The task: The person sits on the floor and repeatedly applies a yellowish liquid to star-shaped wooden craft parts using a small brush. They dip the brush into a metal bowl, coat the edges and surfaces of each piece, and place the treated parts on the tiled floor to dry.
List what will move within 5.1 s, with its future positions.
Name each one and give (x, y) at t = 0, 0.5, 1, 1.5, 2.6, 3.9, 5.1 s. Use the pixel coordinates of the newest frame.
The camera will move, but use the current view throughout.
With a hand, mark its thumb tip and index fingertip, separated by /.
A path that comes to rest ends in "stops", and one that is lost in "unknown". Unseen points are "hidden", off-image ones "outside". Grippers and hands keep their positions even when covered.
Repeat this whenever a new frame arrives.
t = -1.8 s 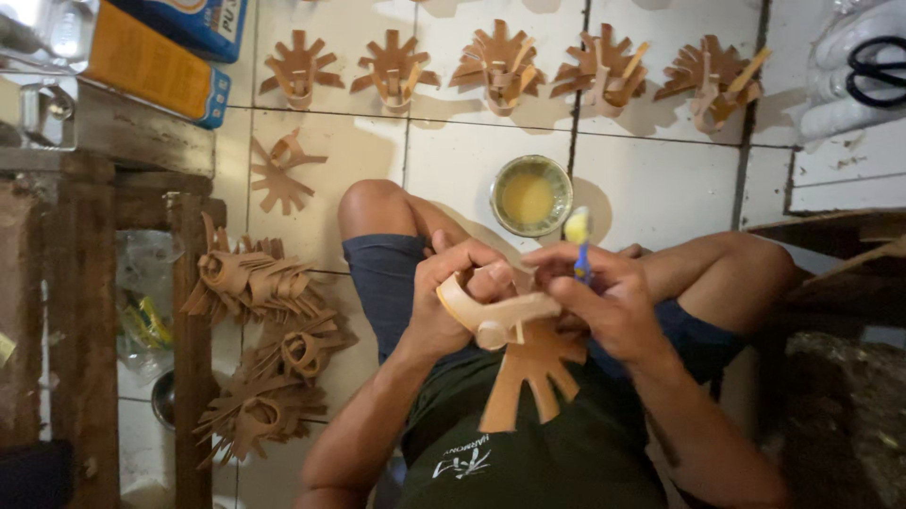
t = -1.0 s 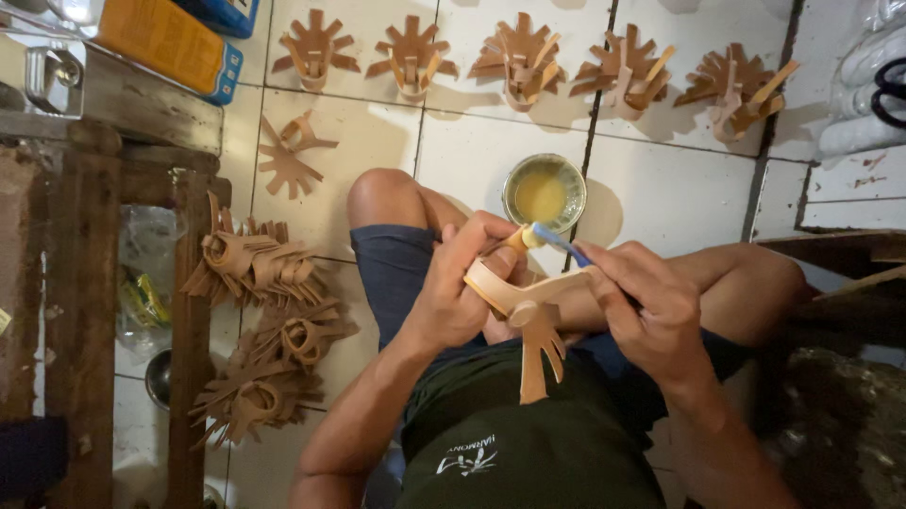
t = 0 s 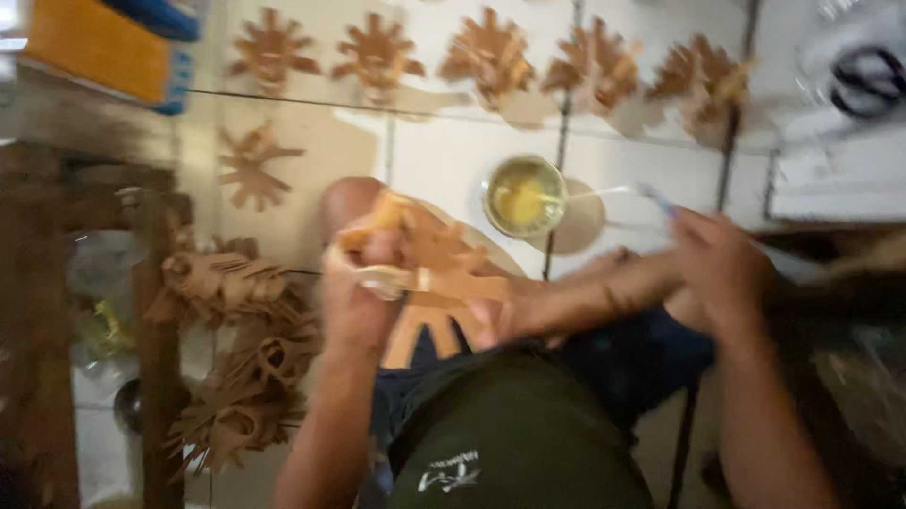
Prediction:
blue toothbrush: (662, 205) (572, 244) (581, 260) (624, 242) (620, 242) (601, 255) (535, 198)
tan star-shaped piece with looped strap: (420, 276) (499, 327) (495, 335) (516, 304) (500, 311) (500, 309) (426, 288)
left hand: (388, 232)/(395, 225) (511, 260)/(520, 239) (518, 270)/(522, 241) (506, 314)/(520, 271) (502, 309)/(520, 286) (493, 301)/(519, 293) (442, 296)/(446, 273)
right hand: (675, 224)/(678, 213) (602, 265)/(592, 242) (621, 273)/(611, 264) (645, 263)/(637, 246) (646, 263)/(639, 245) (633, 269)/(627, 252) (546, 206)/(549, 209)

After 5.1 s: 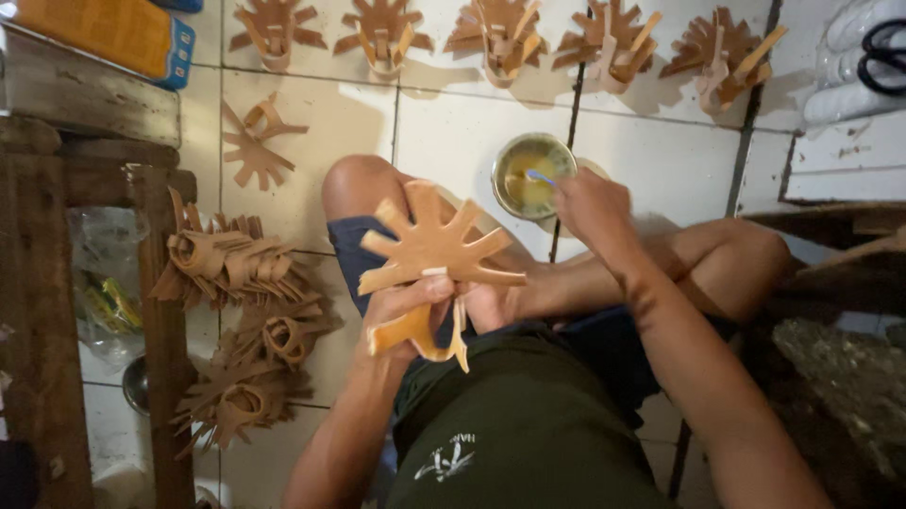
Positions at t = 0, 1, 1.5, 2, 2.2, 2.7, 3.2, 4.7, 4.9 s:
blue toothbrush: (544, 180) (609, 241) (637, 194) (626, 235) (617, 231) (630, 248) (607, 218) (543, 184) (571, 193)
tan star-shaped piece with looped strap: (432, 269) (487, 272) (480, 267) (489, 257) (486, 258) (480, 241) (485, 249) (431, 245) (423, 242)
left hand: (448, 277)/(452, 254) (512, 283)/(521, 228) (505, 273)/(511, 236) (509, 253)/(511, 208) (507, 259)/(513, 216) (483, 224)/(509, 214) (491, 242)/(513, 235) (440, 244)/(468, 232) (431, 238)/(457, 232)
right hand: (554, 187)/(558, 191) (632, 253)/(627, 228) (653, 220)/(651, 196) (641, 252)/(633, 229) (640, 261)/(632, 232) (653, 262)/(645, 246) (638, 248)/(628, 226) (547, 192)/(552, 196) (588, 218)/(584, 199)

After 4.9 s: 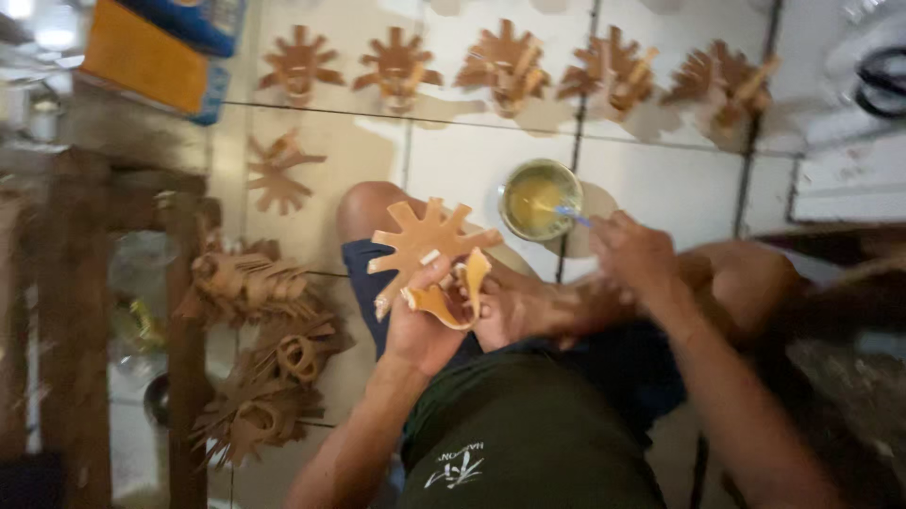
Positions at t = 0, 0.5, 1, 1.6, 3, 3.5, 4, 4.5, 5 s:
blue toothbrush: (578, 216) (679, 240) (621, 268) (608, 264) (602, 256) (598, 256) (596, 258) (606, 267) (593, 271)
tan star-shaped piece with looped strap: (432, 263) (460, 236) (430, 242) (434, 245) (442, 244) stops
left hand: (440, 259)/(465, 253) (526, 260)/(514, 238) (502, 254)/(483, 219) (502, 255)/(484, 210) (508, 258)/(494, 225) (508, 261)/(490, 214) (506, 265)/(496, 228) (497, 267)/(481, 219) (505, 263)/(494, 233)
right hand: (595, 240)/(590, 221) (694, 271)/(691, 251) (642, 291)/(635, 273) (626, 284)/(620, 267) (618, 275)/(612, 256) (615, 278)/(611, 259) (616, 278)/(612, 260) (624, 291)/(615, 273) (613, 295)/(606, 273)

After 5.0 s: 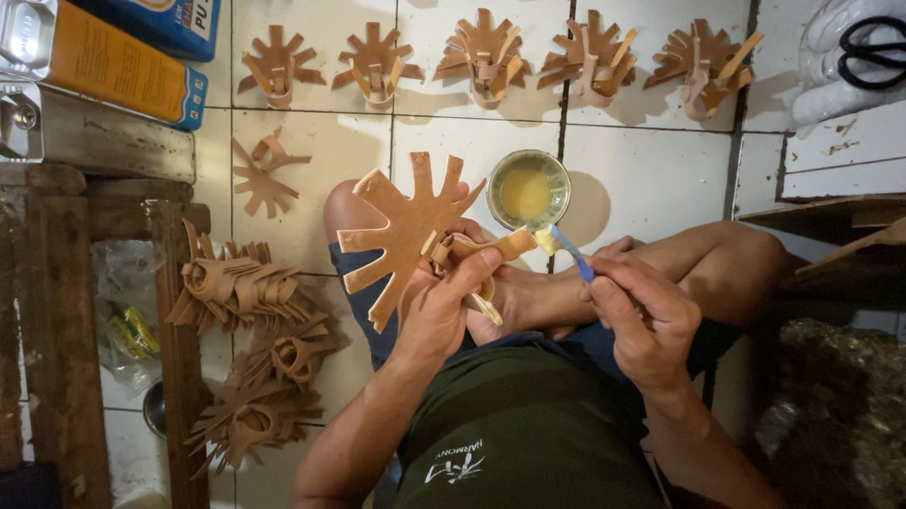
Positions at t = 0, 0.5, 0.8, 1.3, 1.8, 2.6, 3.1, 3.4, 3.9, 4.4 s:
blue toothbrush: (578, 259) (577, 259) (574, 258) (574, 258) (571, 258) (568, 259) (565, 260) (566, 261) (583, 261) (555, 261)
tan star-shaped piece with looped strap: (425, 243) (426, 244) (429, 245) (433, 244) (434, 245) (440, 247) (439, 250) (440, 249) (389, 235) (413, 248)
left hand: (488, 255)/(476, 226) (489, 257)/(476, 220) (491, 259)/(471, 205) (495, 261)/(477, 207) (494, 261)/(485, 227) (501, 263)/(489, 224) (498, 266)/(481, 207) (498, 269)/(480, 211) (448, 250)/(429, 197) (480, 256)/(461, 202)

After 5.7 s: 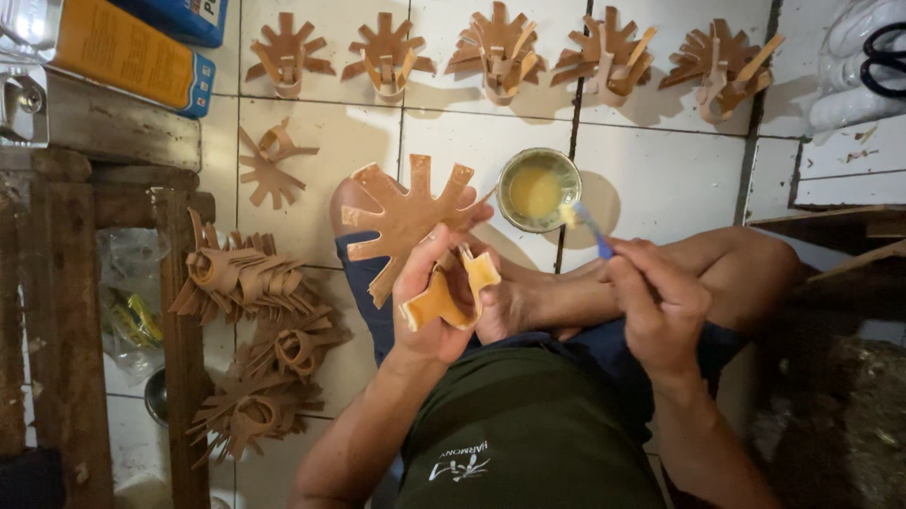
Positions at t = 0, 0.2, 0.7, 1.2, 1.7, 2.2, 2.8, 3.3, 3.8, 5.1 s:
blue toothbrush: (597, 236) (567, 245) (676, 208) (502, 315) (576, 232) (411, 17) (501, 207) (592, 249) (602, 239) (604, 229)
tan star-shaped piece with looped strap: (420, 243) (435, 241) (446, 235) (470, 224) (539, 169) (388, 30) (383, 48) stops
left hand: (436, 229)/(464, 198) (441, 229)/(484, 204) (446, 223)/(481, 198) (474, 207)/(506, 203) (421, 211)/(417, 193) (404, 177)/(402, 180) (408, 177)/(405, 178) (403, 164)/(397, 168) (321, 187)/(312, 165) (308, 318)/(306, 315)
right hand: (616, 258)/(609, 240) (588, 264)/(585, 246) (680, 240)/(670, 220) (512, 310)/(507, 278) (558, 231)/(568, 227) (392, 19)/(397, 21) (482, 212)/(494, 221) (569, 235)/(568, 228) (580, 234)/(577, 219) (582, 225)/(573, 227)

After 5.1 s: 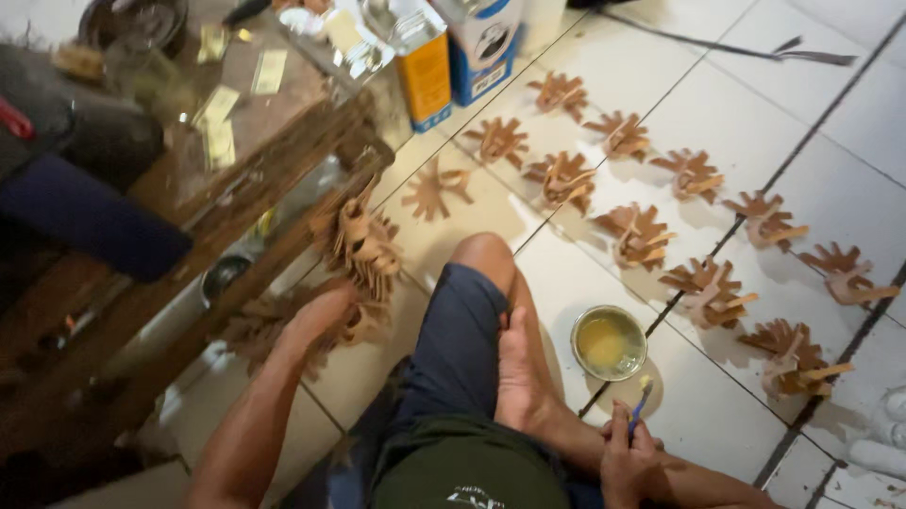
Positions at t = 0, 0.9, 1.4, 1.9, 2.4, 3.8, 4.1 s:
blue toothbrush: (637, 411) (678, 384) (675, 410) (684, 421) (677, 414) (643, 402) (612, 388)
tan star-shaped piece with looped strap: (347, 320) (610, 340) (598, 391) (605, 385) (610, 413) (552, 437) (547, 427)
left hand: (361, 306)/(359, 303) (593, 327)/(603, 294) (612, 399)/(609, 380) (622, 398)/(605, 385) (591, 421)/(622, 401) (579, 391)/(591, 391) (589, 394)/(578, 384)
right hand: (621, 395)/(610, 393) (638, 372)/(640, 361) (635, 392)/(637, 384) (644, 400)/(644, 392) (648, 421)/(625, 407) (606, 387)/(609, 388) (566, 402)/(586, 381)

